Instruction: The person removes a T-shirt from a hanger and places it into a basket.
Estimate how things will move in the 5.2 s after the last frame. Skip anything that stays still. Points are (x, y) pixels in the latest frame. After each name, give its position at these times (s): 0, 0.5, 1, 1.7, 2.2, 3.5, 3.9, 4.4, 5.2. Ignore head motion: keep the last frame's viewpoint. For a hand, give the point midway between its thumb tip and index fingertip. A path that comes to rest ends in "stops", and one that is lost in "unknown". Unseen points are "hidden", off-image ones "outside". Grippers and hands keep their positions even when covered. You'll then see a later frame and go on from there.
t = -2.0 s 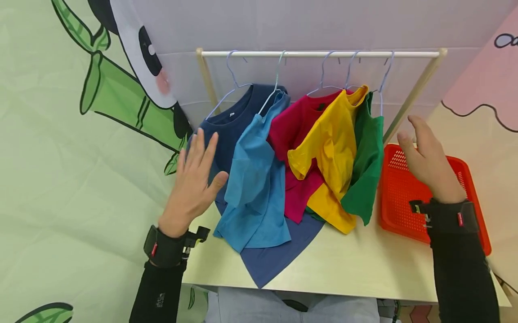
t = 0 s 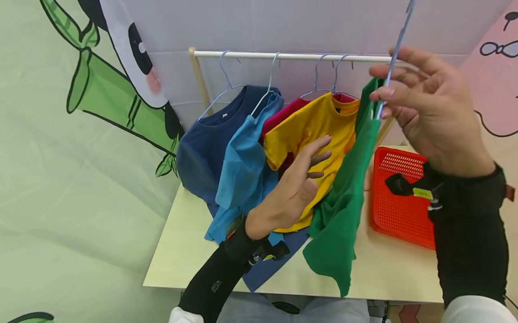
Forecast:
green T-shirt: (344, 206) (329, 231) (340, 199) (330, 210) (327, 216) (309, 231) (306, 236) (321, 236) (397, 216)
lavender wire hanger: (385, 90) (356, 128) (399, 146) (397, 129) (382, 104) (352, 116) stops
left hand: (321, 161) (323, 202) (313, 230) (314, 224) (309, 247) (264, 244) (259, 240) (257, 239) (199, 183)
right hand: (381, 69) (345, 110) (372, 100) (391, 83) (370, 78) (304, 216) (307, 223) (335, 223) (418, 202)

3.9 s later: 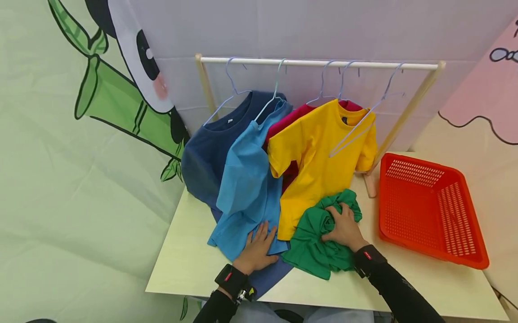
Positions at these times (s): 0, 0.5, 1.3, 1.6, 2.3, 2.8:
green T-shirt: (320, 235) (339, 232) (414, 210) (395, 210) stops
lavender wire hanger: (340, 97) (340, 97) (340, 97) (340, 97) (339, 88) (354, 71)
left hand: (269, 241) (268, 240) (214, 184) (201, 193) (231, 199) (241, 201)
right hand: (316, 223) (346, 221) (428, 197) (388, 167) (327, 92) (338, 73)

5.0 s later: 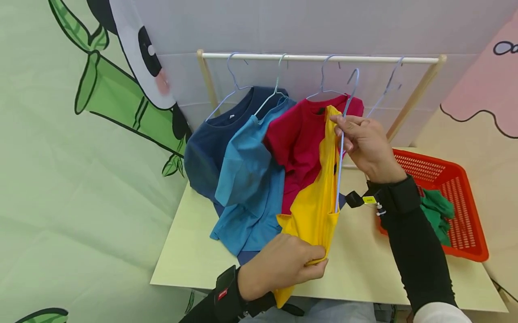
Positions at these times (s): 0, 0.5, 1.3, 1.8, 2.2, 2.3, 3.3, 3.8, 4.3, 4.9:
yellow T-shirt: (313, 208) (317, 213) (314, 207) (312, 194) (312, 195) (312, 196) (310, 208) (315, 194) (328, 192) (432, 164)
lavender wire hanger: (340, 153) (350, 164) (369, 214) (383, 208) (365, 136) (360, 127) (345, 115) stops
left hand: (312, 265) (314, 282) (289, 214) (310, 218) (309, 216) (311, 214) (304, 206) (305, 196) (333, 212) (304, 204)
right hand: (328, 119) (334, 129) (348, 168) (371, 177) (356, 99) (355, 91) (377, 92) (336, 171) unknown

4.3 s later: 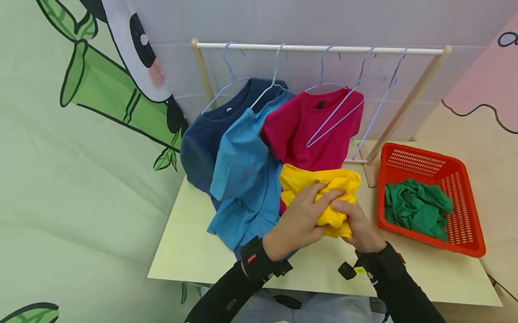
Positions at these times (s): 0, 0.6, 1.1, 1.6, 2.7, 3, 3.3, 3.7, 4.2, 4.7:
yellow T-shirt: (324, 190) (436, 161) (405, 172) (396, 170) (423, 145) stops
magenta T-shirt: (312, 136) (312, 136) (312, 136) (312, 136) (321, 136) (323, 141) (331, 130) (365, 86) hidden (342, 192)
lavender wire hanger: (321, 85) (321, 85) (321, 85) (321, 85) (329, 79) (347, 77) (355, 60) (360, 38) (374, 41) (315, 138)
left hand: (331, 210) (301, 201) (294, 202) (290, 202) (273, 221) (271, 223) (271, 223) (271, 225) (272, 214) (286, 142)

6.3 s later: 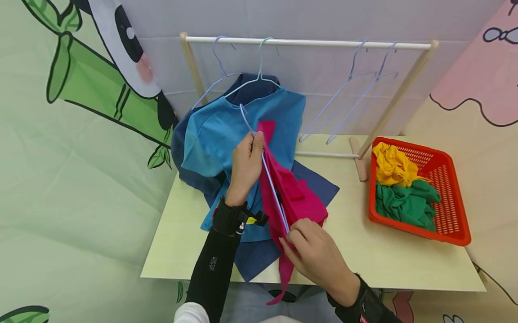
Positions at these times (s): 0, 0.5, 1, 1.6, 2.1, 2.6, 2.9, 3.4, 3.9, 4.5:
magenta T-shirt: (293, 197) (290, 208) (294, 209) (299, 203) stops
lavender wire hanger: (270, 175) (266, 193) (277, 214) (264, 200) (261, 135) (287, 99) (293, 94) (286, 106) (283, 106) (279, 95)
left hand: (254, 143) (254, 149) (267, 163) (261, 160) (270, 94) (292, 81) (298, 77) (292, 91) (281, 84) (259, 119)
right hand: (275, 242) (293, 234) (292, 184) (308, 179) (308, 191) (307, 194) (310, 195) (309, 197) (308, 198) (286, 198)

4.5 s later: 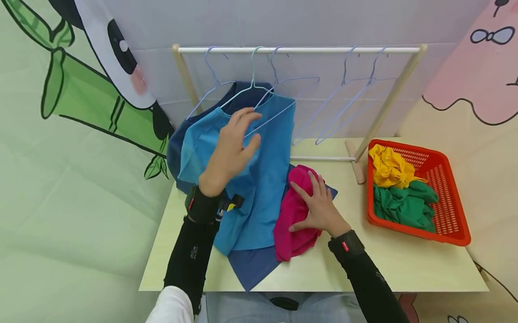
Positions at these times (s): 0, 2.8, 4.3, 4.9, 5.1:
magenta T-shirt: (297, 213) (407, 243) stops
light blue T-shirt: (255, 178) (255, 178) (244, 170) (241, 208) (240, 208)
pale turquoise wire hanger: (251, 90) (251, 90) (225, 97) (272, 156) (274, 162)
left hand: (253, 126) (190, 139) (208, 168) (253, 213) (258, 227)
right hand: (284, 204) (386, 174) (297, 167) (269, 137) (264, 143)

